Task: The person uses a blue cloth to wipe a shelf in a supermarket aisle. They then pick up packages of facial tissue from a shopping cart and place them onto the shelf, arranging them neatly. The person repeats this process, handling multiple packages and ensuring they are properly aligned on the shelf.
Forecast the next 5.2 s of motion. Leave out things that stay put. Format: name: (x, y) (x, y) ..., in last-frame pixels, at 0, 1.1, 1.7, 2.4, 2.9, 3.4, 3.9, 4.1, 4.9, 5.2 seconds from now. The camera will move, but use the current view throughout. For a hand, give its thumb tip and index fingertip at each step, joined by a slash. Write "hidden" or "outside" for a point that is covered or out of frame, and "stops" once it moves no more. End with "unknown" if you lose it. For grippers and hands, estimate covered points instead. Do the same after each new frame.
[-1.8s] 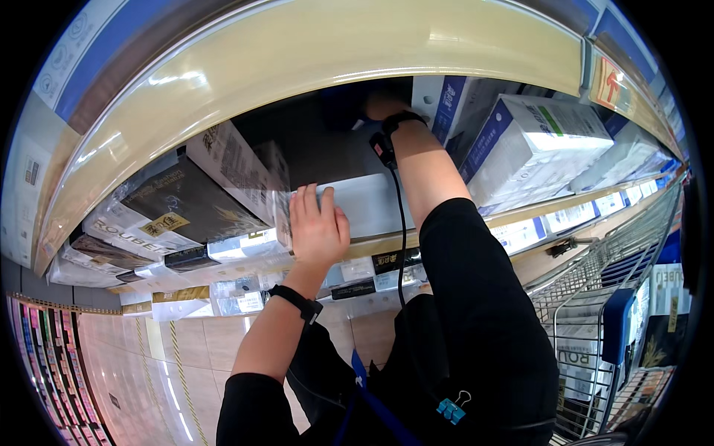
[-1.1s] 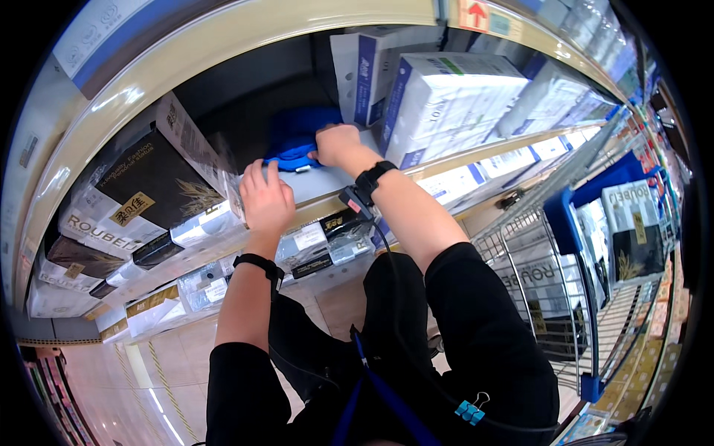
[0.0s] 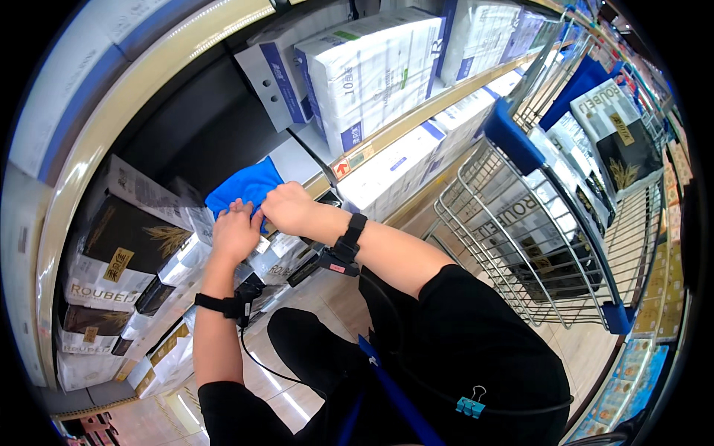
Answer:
metal shopping cart: (552, 201) (552, 201) (567, 170) (587, 143) (587, 143) (594, 138) (624, 119) stops
white and purple facial tissue pack: (370, 76) (370, 76) (370, 76) (370, 76) (370, 76) (383, 92) (477, 36) outside (577, 156) (609, 158)
left hand: (258, 214)/(249, 207) (325, 190)/(314, 189) (490, 97)/(473, 121) (526, 79)/(517, 89) (428, 68)/(410, 38) (385, 106)/(364, 66) outside unknown
right hand: (272, 220)/(279, 216) (554, 163)/(546, 174) (596, 250)/(590, 280) (602, 201)/(599, 226) (602, 201)/(599, 224) (606, 203)/(602, 225) (609, 143)/(590, 158) (622, 129)/(568, 115) (621, 166)/(614, 188) (641, 135)/(638, 134)

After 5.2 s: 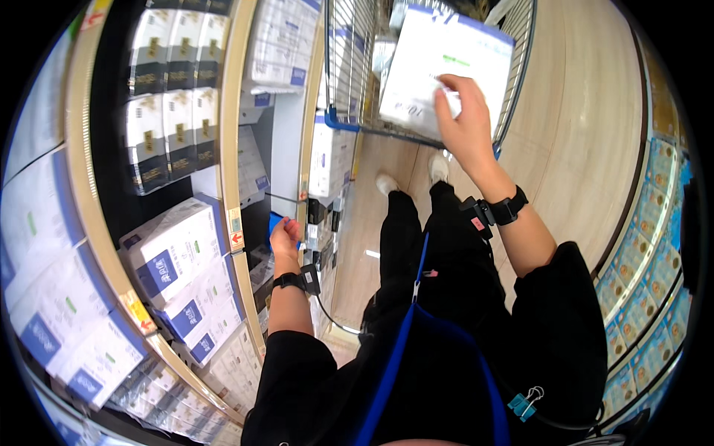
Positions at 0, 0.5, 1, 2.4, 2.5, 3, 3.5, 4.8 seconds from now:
blue cloth: (274, 225) (274, 225) (274, 225) (274, 225) (274, 225) (274, 225) (274, 225) (274, 201)
white and purple facial tissue pack: (448, 76) (436, 124) stops
white and purple facial tissue pack: (251, 167) (251, 167) (250, 165) (326, 194) (314, 215) (318, 153) (445, 71) (438, 91)
left hand: (281, 219)/(287, 216) (259, 211)/(255, 214) (260, 201)/(261, 200) (301, 221)/(312, 215) (284, 236)/(296, 226) (280, 208)/(300, 183) (425, 128)/(421, 141) (276, 198)/(268, 195)
right hand: (437, 97)/(442, 84) (349, 178)/(350, 178) (352, 171)/(353, 172) (366, 203)/(390, 218) (368, 211)/(392, 224) (468, 106)/(396, 117) (484, 114)/(490, 84) (276, 184)/(268, 174)

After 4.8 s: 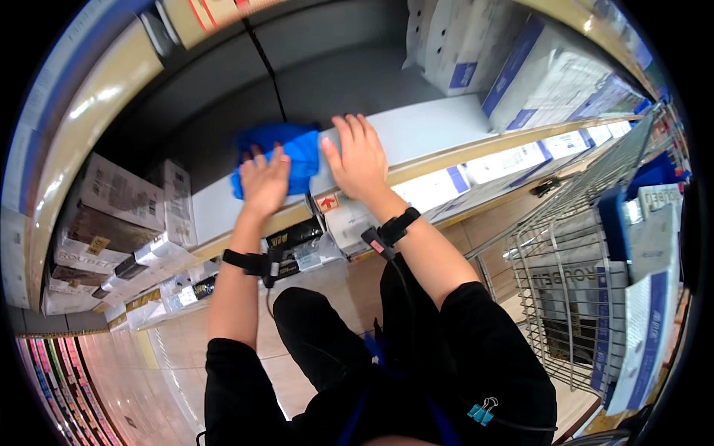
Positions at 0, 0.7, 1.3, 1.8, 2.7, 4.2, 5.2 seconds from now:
blue cloth: (281, 158) (323, 148) (416, 118) (354, 83) (375, 76) (317, 146) (377, 91)
left hand: (284, 162)/(277, 147) (274, 161)/(267, 150) (275, 167)/(268, 157) (272, 170)/(264, 159) (279, 171)/(277, 167) (320, 175)/(327, 134) (379, 100)/(387, 89)
right hand: (325, 145)/(336, 123) (299, 174)/(302, 146) (399, 131)/(407, 111) (340, 95)/(347, 79) (361, 85)/(368, 69) (335, 160)/(331, 134) (384, 105)/(386, 90)

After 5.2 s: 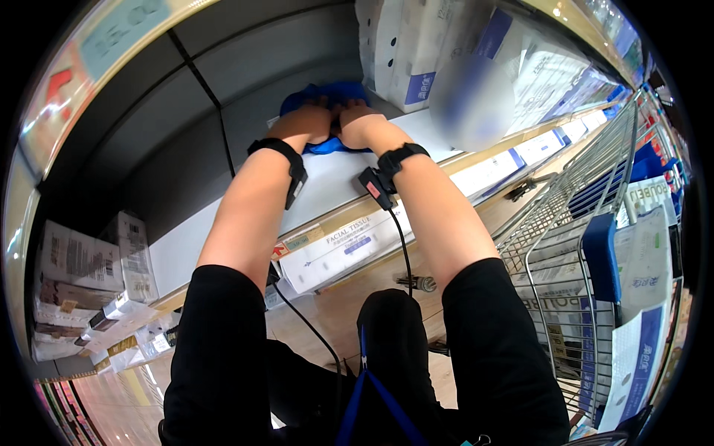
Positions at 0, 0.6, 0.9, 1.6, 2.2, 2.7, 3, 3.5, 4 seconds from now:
blue cloth: (327, 114) (263, 178) (258, 185) (608, 287) (584, 205) (615, 206) (613, 212) stops
left hand: (329, 124)/(338, 109) (268, 200)/(279, 168) (246, 199)/(252, 180) (560, 324)/(570, 238) (571, 228)/(580, 171) (597, 262)/(583, 256) (581, 349)/(567, 338) (573, 397)/(583, 371) unknown
right hand: (335, 128)/(337, 111) (279, 203)/(283, 173) (266, 204)/(267, 199) (585, 333)/(610, 250) (660, 316)/(655, 312) (645, 365)/(634, 364) (574, 441)/(572, 406) (568, 433)/(577, 400) unknown

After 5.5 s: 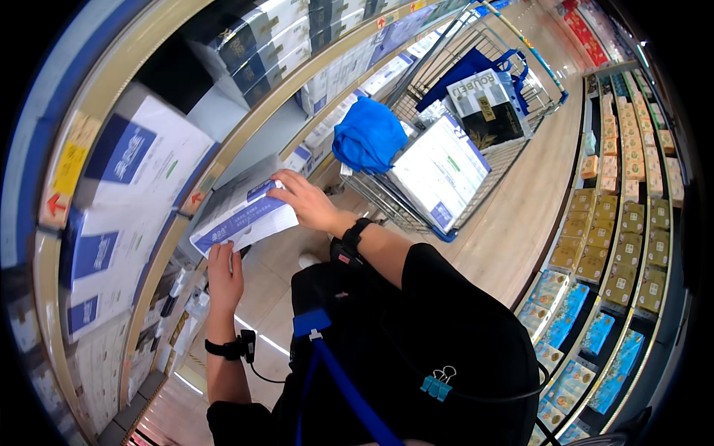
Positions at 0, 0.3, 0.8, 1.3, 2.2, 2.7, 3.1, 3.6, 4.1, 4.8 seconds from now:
white and purple facial tissue pack: (243, 212) (244, 184) (234, 154) (228, 147) (226, 152) (242, 185) (247, 186) (234, 179) (223, 155) (220, 147)
left hand: (235, 255)/(232, 248) (225, 215)/(220, 208) (196, 161)/(185, 154) (209, 172)/(196, 170) (214, 177)/(199, 174) (187, 219)/(203, 201) (216, 209)/(218, 202) (184, 217)/(192, 200) (218, 161)/(184, 163) (203, 168)/(174, 160)
right hand: (294, 208)/(272, 195) (274, 182)/(259, 153) (243, 140)/(238, 111) (247, 131)/(241, 106) (252, 151)/(248, 123) (257, 180)/(244, 183) (276, 196)/(264, 193) (263, 182)/(259, 162) (226, 185)/(233, 157) (238, 147)/(244, 115)

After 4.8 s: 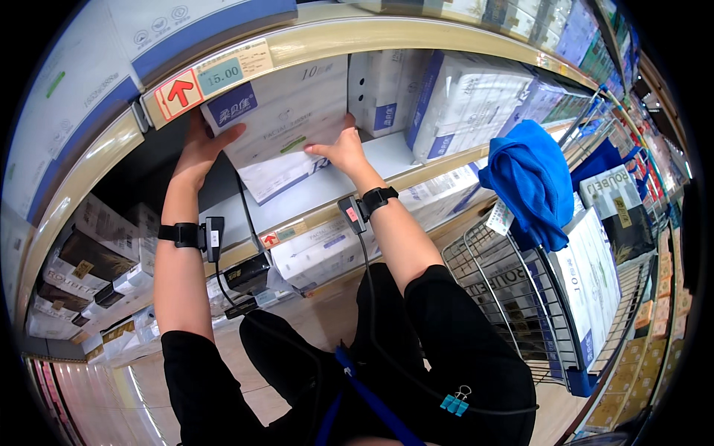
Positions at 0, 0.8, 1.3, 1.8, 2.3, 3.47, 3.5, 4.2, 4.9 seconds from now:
white and purple facial tissue pack: (588, 284) (588, 284) (588, 284) (588, 284) (573, 285) (589, 284) (597, 282) (683, 230) hidden
white and purple facial tissue pack: (284, 125) (272, 115) (292, 133) stops
left hand: (244, 126)/(216, 99) (233, 128)/(212, 112) (477, 207)/(500, 205) (528, 321)/(536, 314) (513, 301)/(515, 299) (526, 311)/(521, 314) (536, 306)/(532, 308) unknown
right hand: (307, 149)/(335, 116) (309, 145)/(332, 123) (511, 273)/(522, 260) (575, 322)/(585, 315) (531, 349)/(558, 311) (594, 299)/(581, 301) (605, 297)/(590, 298) (669, 302)/(670, 260) unknown

